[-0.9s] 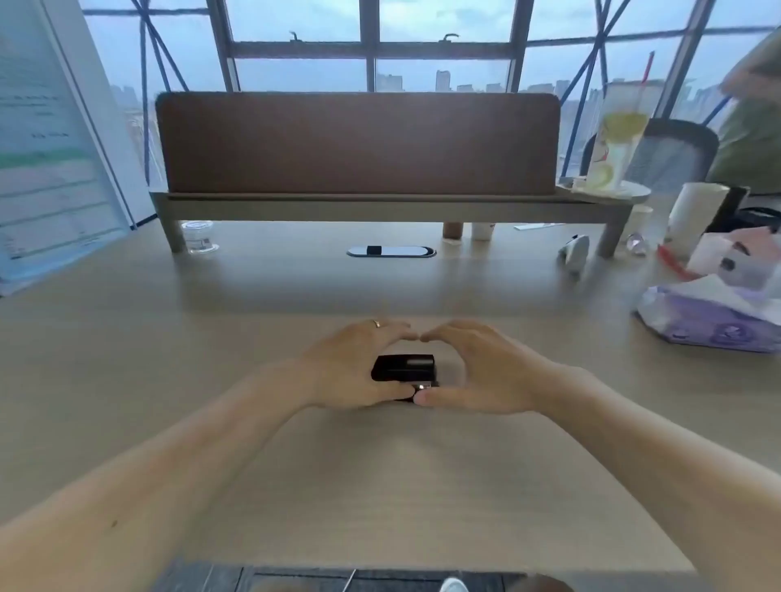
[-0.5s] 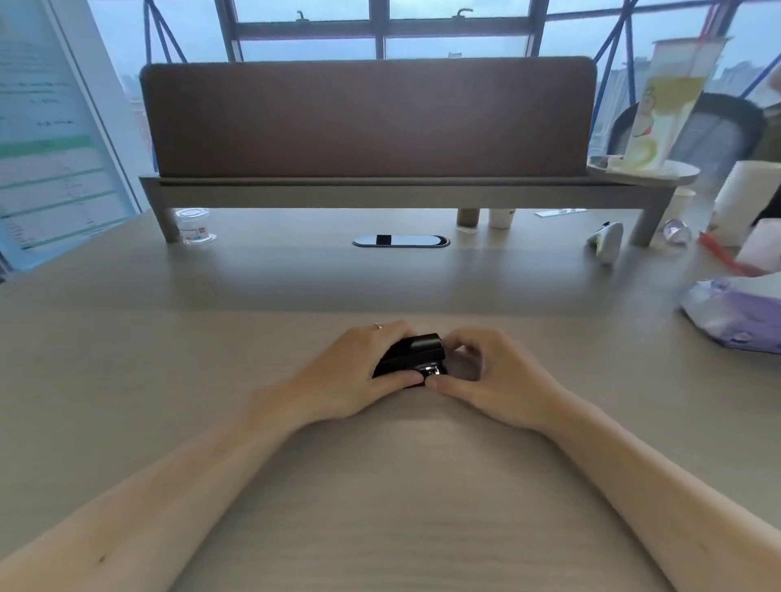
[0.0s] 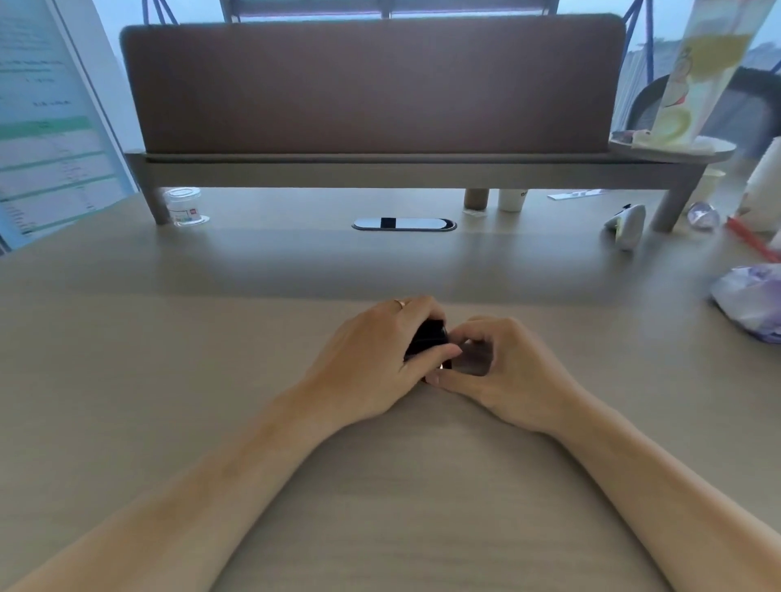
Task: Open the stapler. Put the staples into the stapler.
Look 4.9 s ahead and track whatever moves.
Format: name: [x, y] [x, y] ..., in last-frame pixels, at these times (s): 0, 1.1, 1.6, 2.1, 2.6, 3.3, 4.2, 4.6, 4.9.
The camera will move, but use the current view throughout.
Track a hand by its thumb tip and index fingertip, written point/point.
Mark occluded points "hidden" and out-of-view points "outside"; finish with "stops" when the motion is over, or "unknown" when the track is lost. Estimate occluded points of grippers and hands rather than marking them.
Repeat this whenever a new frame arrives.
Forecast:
black stapler: [425, 342] [380, 365] stops
silver strip of staples: hidden [375, 324] [375, 324] [375, 324] [377, 317] [407, 326] [411, 314] [416, 319] [406, 330]
left hand: [457, 342]/[441, 322] [311, 335]/[323, 331] [354, 359]/[358, 344] [357, 277]/[356, 273] [369, 310]/[378, 305] [407, 328]/[404, 309] [395, 305]/[395, 312] [406, 321]/[403, 312] [401, 332]/[405, 328]
right hand: [429, 376]/[444, 367] [430, 374]/[438, 358] [431, 374]/[441, 359] [434, 349]/[435, 324] [458, 306]/[442, 325] [419, 329]/[419, 309] [428, 318]/[427, 304] [430, 319]/[429, 324] [431, 342]/[438, 329]

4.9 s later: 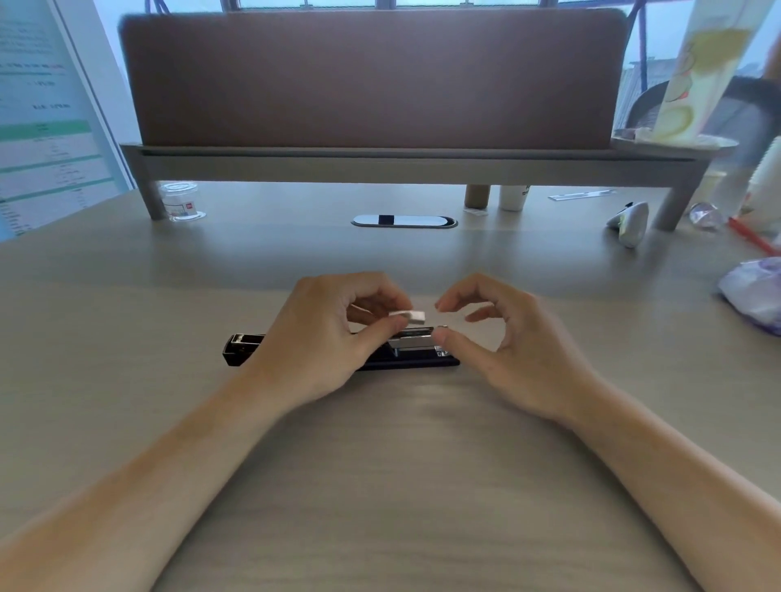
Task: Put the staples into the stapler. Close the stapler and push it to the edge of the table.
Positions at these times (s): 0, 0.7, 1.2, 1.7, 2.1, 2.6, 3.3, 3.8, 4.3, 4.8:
black stapler: [388, 354] [393, 354] [394, 355] [394, 354] [399, 350] [395, 349] [397, 335] [416, 347] [439, 341] [395, 323]
silver strip of staples: [409, 316] [417, 329] [418, 329] [420, 334] [420, 333] [420, 333] hidden hidden hidden hidden
left hand: [403, 319]/[408, 315] [405, 330]/[420, 325] [404, 328]/[419, 324] [407, 333]/[421, 329] [401, 343]/[390, 344] [385, 360]/[377, 320] [400, 324]/[417, 263] [456, 287]/[403, 335] [453, 288]/[419, 335] [370, 340]/[351, 313]
right hand: [435, 329]/[442, 316] [444, 340]/[440, 342] [444, 340]/[442, 342] [442, 340]/[440, 342] [441, 345]/[455, 325] [438, 354]/[447, 324] [435, 356]/[451, 315] [432, 356]/[449, 268] [431, 371]/[445, 273] [430, 380]/[455, 297]

